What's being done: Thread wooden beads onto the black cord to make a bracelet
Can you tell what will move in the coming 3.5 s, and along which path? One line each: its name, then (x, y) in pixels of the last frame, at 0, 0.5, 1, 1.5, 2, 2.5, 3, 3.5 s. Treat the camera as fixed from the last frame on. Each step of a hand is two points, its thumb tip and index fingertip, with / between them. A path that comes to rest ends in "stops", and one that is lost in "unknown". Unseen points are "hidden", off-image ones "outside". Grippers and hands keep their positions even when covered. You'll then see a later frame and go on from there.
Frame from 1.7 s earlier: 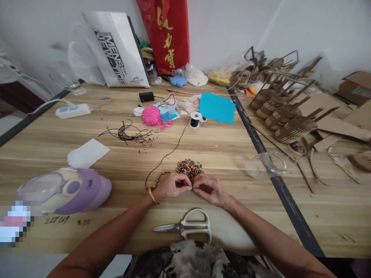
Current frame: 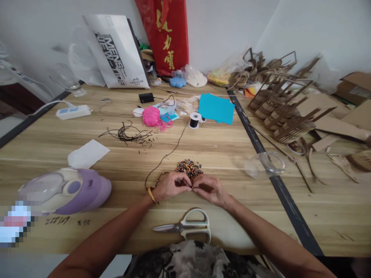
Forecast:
black cord strung with wooden beads: (162, 175) (162, 175) (162, 176) (173, 178) (166, 173) (166, 176) (158, 185) (156, 185)
left hand: (191, 191)/(190, 188) (192, 186)/(192, 187) (188, 180)/(183, 189) (177, 168)/(179, 173) (168, 168)/(169, 168) (162, 176)/(164, 180) (150, 178)/(152, 182) (141, 189)/(142, 193)

